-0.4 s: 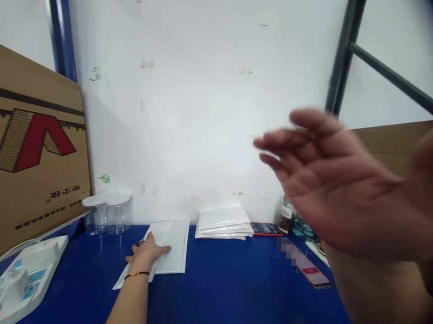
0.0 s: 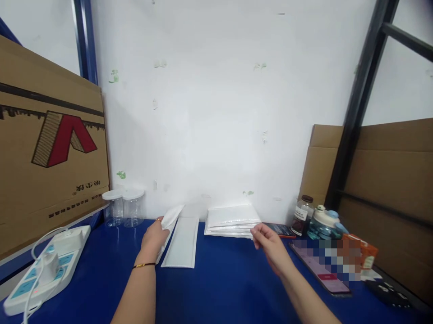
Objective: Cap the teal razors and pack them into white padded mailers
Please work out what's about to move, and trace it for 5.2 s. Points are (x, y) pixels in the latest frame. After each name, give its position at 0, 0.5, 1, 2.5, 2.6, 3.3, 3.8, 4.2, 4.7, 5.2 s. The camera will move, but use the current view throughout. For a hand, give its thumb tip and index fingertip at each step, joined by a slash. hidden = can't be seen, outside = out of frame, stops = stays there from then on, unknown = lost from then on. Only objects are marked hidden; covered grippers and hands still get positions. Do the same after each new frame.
white padded mailer: (169, 227) (227, 272) (243, 225) (209, 223) (210, 219) (177, 195) (174, 222) (171, 240) stops
left hand: (165, 233)/(166, 221) (233, 242)/(243, 251) (237, 210)/(231, 212) (199, 197)/(194, 200) (201, 194)/(194, 196) (159, 177)/(151, 178) unknown
right hand: (253, 230)/(255, 237) (258, 230)/(252, 231) (264, 233)/(253, 232) (252, 245)/(253, 252) (251, 246)/(252, 253) (250, 249)/(250, 253) (258, 244)/(256, 246) (249, 281)/(239, 253) (257, 278)/(247, 256) (246, 270)/(243, 260)

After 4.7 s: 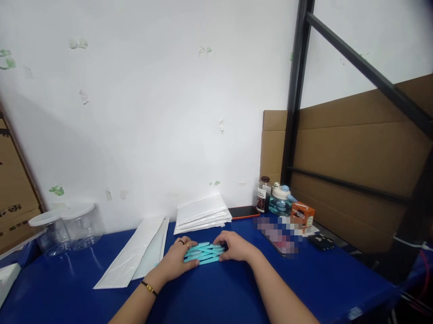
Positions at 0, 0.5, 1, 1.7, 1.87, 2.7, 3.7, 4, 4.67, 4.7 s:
left hand: (199, 263)/(199, 244) (198, 257)/(201, 253) (189, 239)/(191, 242) (192, 247)/(193, 250) (186, 243)/(188, 247) (190, 244)/(189, 246) (182, 249)/(185, 248) (179, 263)/(180, 261) (190, 245)/(191, 241) (192, 248)/(192, 242)
right hand: (221, 263)/(213, 246) (210, 260)/(208, 251) (222, 231)/(220, 234) (214, 245)/(215, 245) (219, 240)/(220, 242) (217, 233)/(219, 237) (218, 242)/(220, 241) (207, 252)/(208, 251) (222, 237)/(222, 235) (221, 241)/(221, 239)

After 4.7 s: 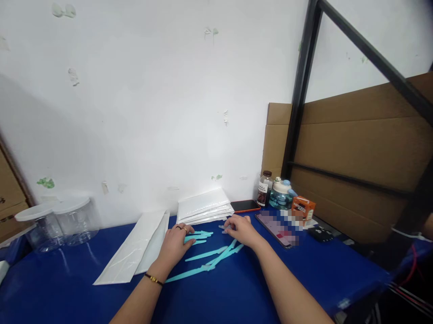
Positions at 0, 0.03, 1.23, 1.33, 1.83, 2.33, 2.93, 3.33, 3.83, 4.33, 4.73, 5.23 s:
teal razor: hidden hidden hidden (225, 259) (225, 259) (225, 259) (225, 259) (213, 253) (194, 249) (197, 257) stops
clear razor cap: hidden hidden hidden hidden hidden hidden hidden hidden hidden (236, 242) (223, 250) (219, 251)
left hand: (194, 239)/(194, 234) (196, 241)/(196, 236) (204, 244)/(204, 246) (206, 247)/(206, 245) (195, 237)/(194, 244) (186, 266)/(188, 265) (188, 236)/(189, 237) (208, 254)/(209, 250) (189, 248)/(189, 254) (192, 259)/(194, 258) (193, 260)/(195, 260) (194, 262)/(194, 262)
right hand: (226, 230)/(226, 229) (225, 235)/(225, 232) (235, 251)/(229, 247) (235, 251)/(230, 247) (227, 233)/(225, 231) (216, 244)/(214, 242) (231, 230)/(230, 231) (231, 260)/(230, 254) (237, 236)/(234, 233) (240, 245)/(237, 242) (226, 250)/(223, 251) (223, 251)/(219, 251)

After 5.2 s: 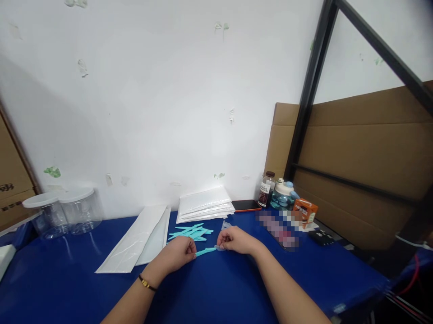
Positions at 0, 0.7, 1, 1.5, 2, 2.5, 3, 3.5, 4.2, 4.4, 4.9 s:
teal razor: hidden hidden hidden hidden (194, 247) (200, 252) stops
clear razor cap: hidden hidden hidden hidden hidden hidden (226, 237) (220, 233) (214, 229) (214, 230) (211, 234)
left hand: (194, 257)/(194, 257) (193, 257)/(193, 258) (199, 257)/(199, 259) (186, 239)/(186, 241) (191, 245)/(192, 251) (197, 247)/(198, 250) (190, 238)/(191, 238) (195, 237)/(194, 238) (199, 235)/(198, 238) stops
right hand: (223, 248)/(218, 248) (221, 249)/(216, 249) (218, 254)/(214, 253) (234, 238)/(229, 236) (225, 239)/(223, 243) (222, 241)/(220, 243) (231, 237)/(229, 238) (223, 234)/(221, 233) (216, 224)/(219, 228) (216, 224)/(218, 228) (213, 231)/(214, 234)

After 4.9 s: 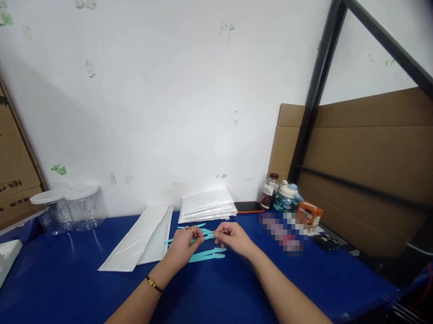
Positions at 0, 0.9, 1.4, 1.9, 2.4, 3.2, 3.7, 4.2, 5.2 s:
teal razor: (203, 258) (203, 258) (203, 258) (203, 258) (203, 258) (211, 273) hidden hidden hidden
teal razor: (202, 254) (202, 254) (202, 254) (202, 254) (202, 254) (213, 268) stops
teal razor: (196, 239) (204, 272) (204, 272) (204, 272) (204, 272) (220, 276) stops
teal razor: hidden hidden (192, 241) (192, 239) (196, 240) (206, 270) (202, 273) stops
clear razor cap: (220, 256) (220, 256) (220, 256) (220, 256) (220, 256) (229, 272) stops
clear razor cap: (221, 249) (221, 249) (221, 249) (221, 249) (225, 256) (232, 265) stops
clear razor cap: (214, 236) (213, 294) (213, 294) (213, 294) (213, 294) (236, 283) stops
clear razor cap: hidden (222, 241) (219, 237) (217, 232) (214, 235) hidden hidden hidden hidden
clear razor cap: hidden hidden hidden hidden hidden (226, 237) (224, 238) (221, 244) (220, 245)
left hand: (204, 237)/(202, 241) (192, 244)/(193, 244) (196, 240)/(195, 242) (196, 239)/(195, 241) (201, 238)/(199, 242) (209, 278)/(212, 264) (194, 240)/(194, 241) (196, 245)/(196, 246) (193, 246)/(195, 248)
right hand: (216, 232)/(216, 236) (227, 242)/(226, 242) (221, 234)/(220, 235) (221, 228)/(220, 229) (215, 232)/(216, 237) (233, 238)/(229, 238) (229, 242)/(227, 241) (227, 248)/(225, 246) (225, 248)/(226, 247)

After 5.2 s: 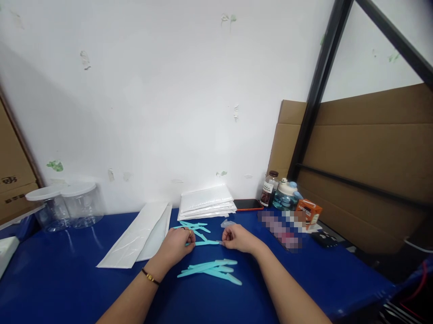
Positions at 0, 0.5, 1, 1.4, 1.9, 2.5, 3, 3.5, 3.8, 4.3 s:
teal razor: (196, 243) (198, 244) (206, 252) stops
teal razor: hidden hidden hidden (192, 240) (192, 242) (193, 237) (198, 247) stops
teal razor: hidden hidden hidden hidden hidden hidden hidden (186, 231) (192, 233) (197, 236)
clear razor cap: hidden hidden hidden hidden (225, 229) (216, 230) (214, 244) stops
clear razor cap: hidden hidden hidden (222, 237) (222, 237) (222, 237) (222, 237) (222, 235) (219, 226) (213, 229)
left hand: (192, 243)/(194, 244) (193, 244)/(194, 246) (194, 237)/(199, 233) (196, 240)/(196, 240) (195, 244)/(196, 245) (195, 237)/(198, 238) (197, 239)/(198, 237) (188, 230)/(186, 236) (198, 231)/(196, 238) (200, 237)/(200, 246)
right hand: (224, 245)/(224, 244) (223, 246)/(223, 244) (239, 224)/(234, 223) (233, 226)/(230, 227) (230, 229)/(227, 230) (222, 228)/(218, 230) (222, 235)/(217, 236) (226, 235)/(224, 237) (223, 224)/(221, 227) (219, 225)/(217, 226)

